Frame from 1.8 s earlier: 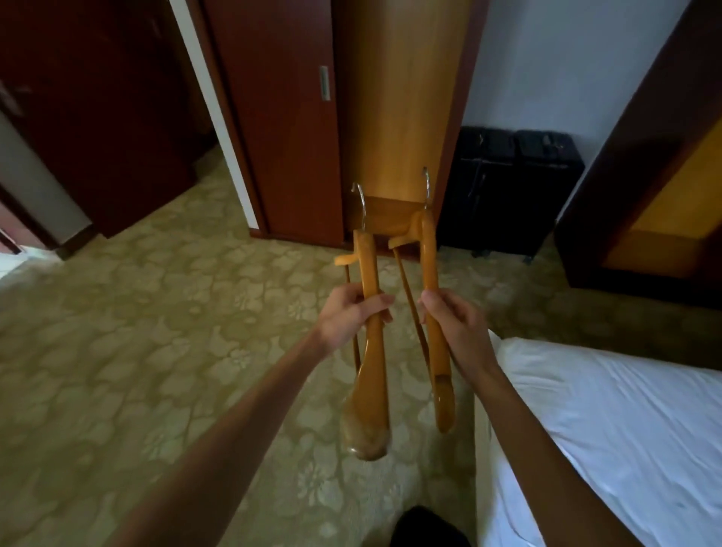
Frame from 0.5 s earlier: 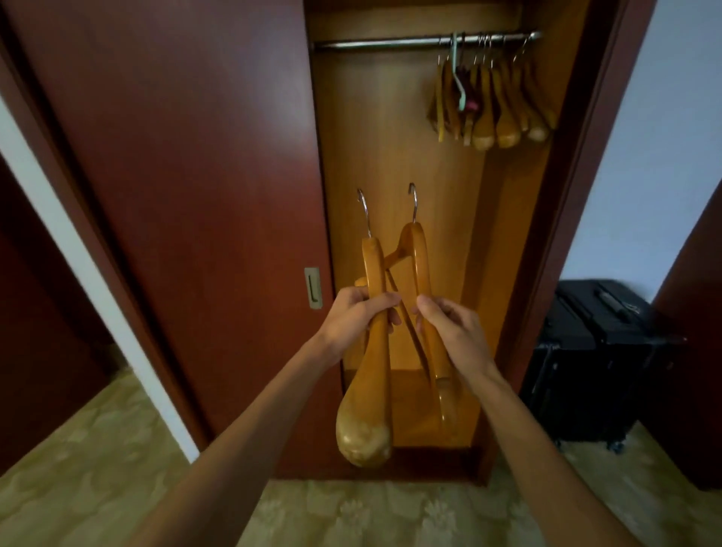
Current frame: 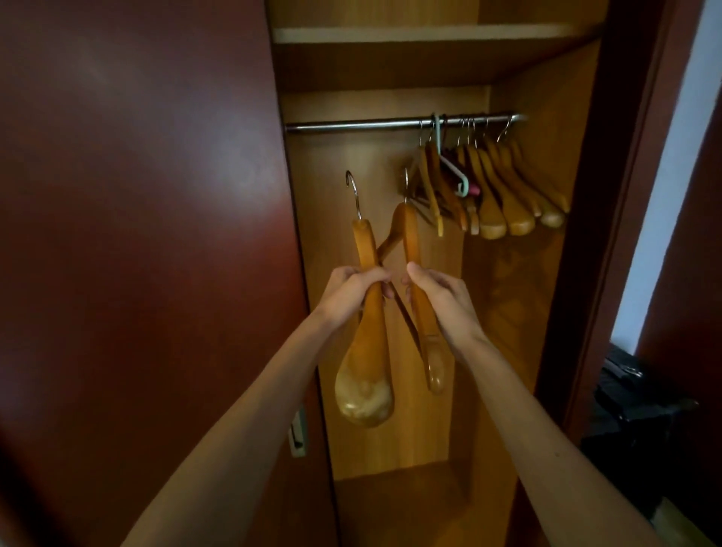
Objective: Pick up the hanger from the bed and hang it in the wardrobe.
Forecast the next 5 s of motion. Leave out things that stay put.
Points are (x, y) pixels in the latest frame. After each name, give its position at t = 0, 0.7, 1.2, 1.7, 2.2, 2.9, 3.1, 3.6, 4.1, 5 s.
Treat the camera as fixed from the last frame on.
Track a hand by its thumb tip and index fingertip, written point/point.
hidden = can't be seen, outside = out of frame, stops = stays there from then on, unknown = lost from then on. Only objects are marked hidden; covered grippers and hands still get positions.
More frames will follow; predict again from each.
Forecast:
wide wooden hanger with worn end: (369, 316) (372, 206) (376, 202) (392, 209) (401, 213) (403, 211) (403, 211) hidden hidden hidden
slim wooden hanger: (419, 293) (399, 190) (403, 191) (415, 200) (419, 202) (423, 204) hidden hidden hidden hidden
left hand: (393, 271)/(393, 293) (394, 172)/(395, 180) (403, 166)/(403, 176) (415, 173)/(418, 182) (421, 165)/(423, 180) (400, 307)/(403, 307) (414, 362)/(417, 366) (450, 501)/(447, 505) outside outside
right hand: (409, 265)/(400, 286) (400, 161)/(390, 178) (404, 162)/(395, 175) (414, 169)/(407, 180) (426, 176)/(419, 176) (421, 313)/(416, 310) (429, 375)/(426, 376) outside outside unknown

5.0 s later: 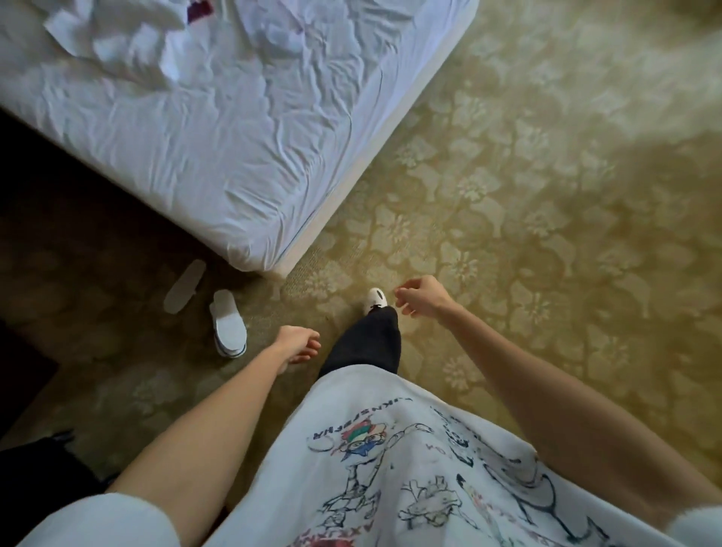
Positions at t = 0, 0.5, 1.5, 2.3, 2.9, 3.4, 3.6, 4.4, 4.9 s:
red padded hanger: (200, 10) (200, 10) (200, 10) (200, 10) (200, 10) (193, 8) (196, 2) outside outside
left hand: (316, 334)/(319, 341) (406, 136)/(409, 143) outside outside outside outside/(206, 20) outside/(210, 13) outside outside
right hand: (401, 291)/(397, 297) (489, 167)/(484, 173) outside outside outside outside outside outside outside

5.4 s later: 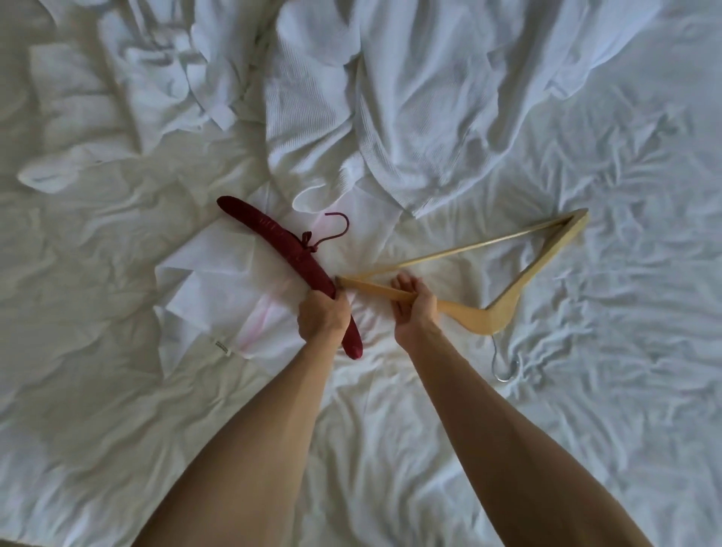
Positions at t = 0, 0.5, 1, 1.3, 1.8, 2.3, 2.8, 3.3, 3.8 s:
red padded hanger: (299, 257) (312, 331) hidden hidden hidden hidden hidden hidden hidden
light wooden hanger with crossbar: (479, 302) (541, 376) hidden hidden hidden hidden hidden hidden hidden
left hand: (339, 284)/(327, 301) (357, 343)/(359, 364) outside unknown
right hand: (411, 276)/(400, 275) (496, 368)/(497, 407) unknown

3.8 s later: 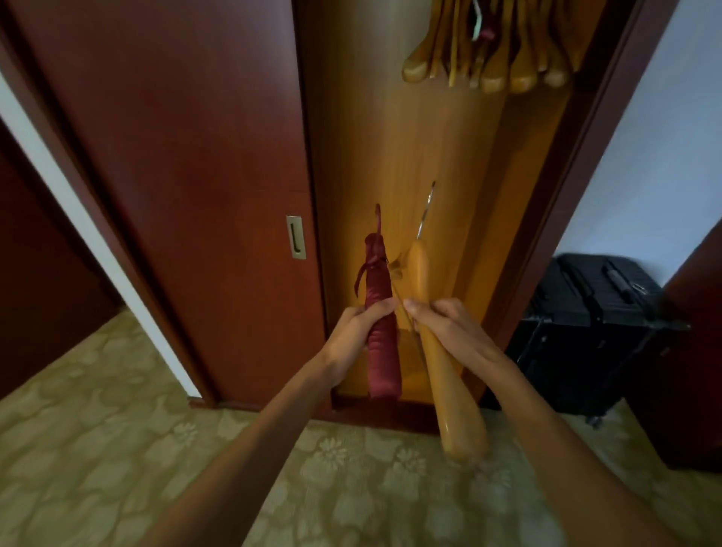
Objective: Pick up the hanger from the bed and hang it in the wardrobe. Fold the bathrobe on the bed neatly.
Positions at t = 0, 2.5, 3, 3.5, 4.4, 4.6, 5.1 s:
red padded hanger: (380, 307) (398, 5) (389, 15) hidden hidden hidden hidden
light wooden hanger with crossbar: (431, 336) hidden (410, 42) hidden hidden hidden hidden
left hand: (398, 302)/(400, 322) outside/(411, 21) (407, 168)/(408, 175) (449, 297)/(444, 303) outside outside outside

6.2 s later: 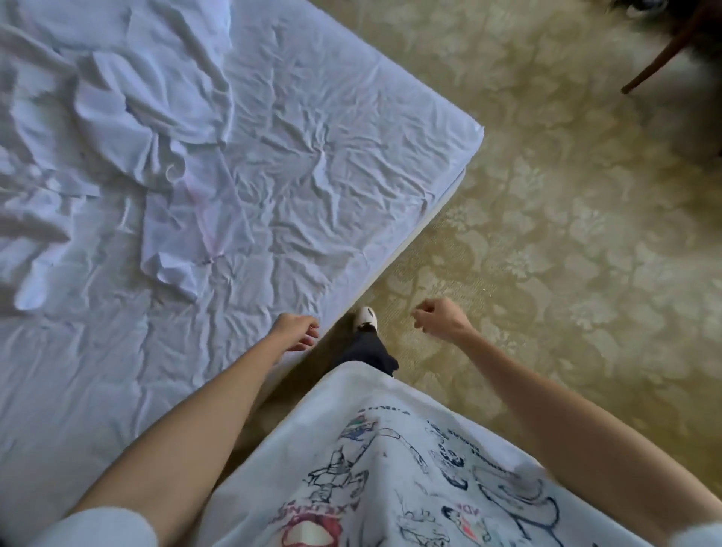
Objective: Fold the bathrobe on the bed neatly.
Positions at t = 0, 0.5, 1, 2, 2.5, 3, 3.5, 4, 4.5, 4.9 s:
white bathrobe with red logo: (152, 85) (152, 85) (152, 85) (152, 85) (168, 94) (236, 106) (250, 96) (251, 104) (281, 105) (262, 87)
left hand: (314, 324)/(316, 331) (324, 217)/(329, 223) (320, 116)/(326, 116) (138, 72)/(102, 48) (150, 89)/(150, 95) (306, 109)/(305, 118) (262, 85)/(249, 87) (232, 124)/(228, 116) (323, 99)/(324, 103) (252, 92)/(249, 90)
right hand: (415, 313)/(414, 321) (401, 183)/(402, 187) (366, 90)/(367, 91) (203, 54)/(214, 55) (221, 71)/(226, 80) (327, 97)/(333, 111) (289, 61)/(294, 58) (248, 56)/(247, 62) (343, 62)/(347, 69) (257, 43)/(253, 19)

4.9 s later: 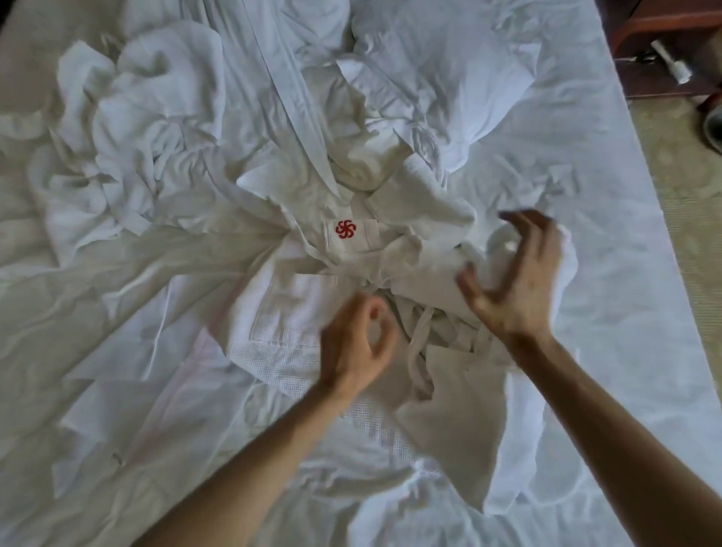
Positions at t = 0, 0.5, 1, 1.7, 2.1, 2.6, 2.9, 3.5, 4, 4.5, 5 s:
white bathrobe with red logo: (406, 327) (394, 322) (484, 356) (505, 367) (483, 380) (468, 402) (466, 411) (503, 404) (461, 364) (454, 381) (473, 390)
left hand: (382, 319)/(380, 314) (350, 263)/(350, 255) (478, 416)/(495, 393) (408, 261)/(387, 286) (401, 398)/(401, 397) (552, 379)/(522, 345) (545, 342)/(519, 348) (559, 271)/(532, 260) (363, 304)/(352, 318) (387, 405)/(359, 361) (483, 321)/(477, 297)
right hand: (466, 265)/(501, 221) (411, 237)/(448, 263) (602, 382)/(609, 420) (442, 372)/(473, 314) (455, 431)/(458, 443) (406, 545)/(407, 544) (557, 410)/(577, 399) (517, 398)/(546, 413) (584, 328)/(598, 335) (592, 405)/(593, 391) (540, 386)/(544, 384)

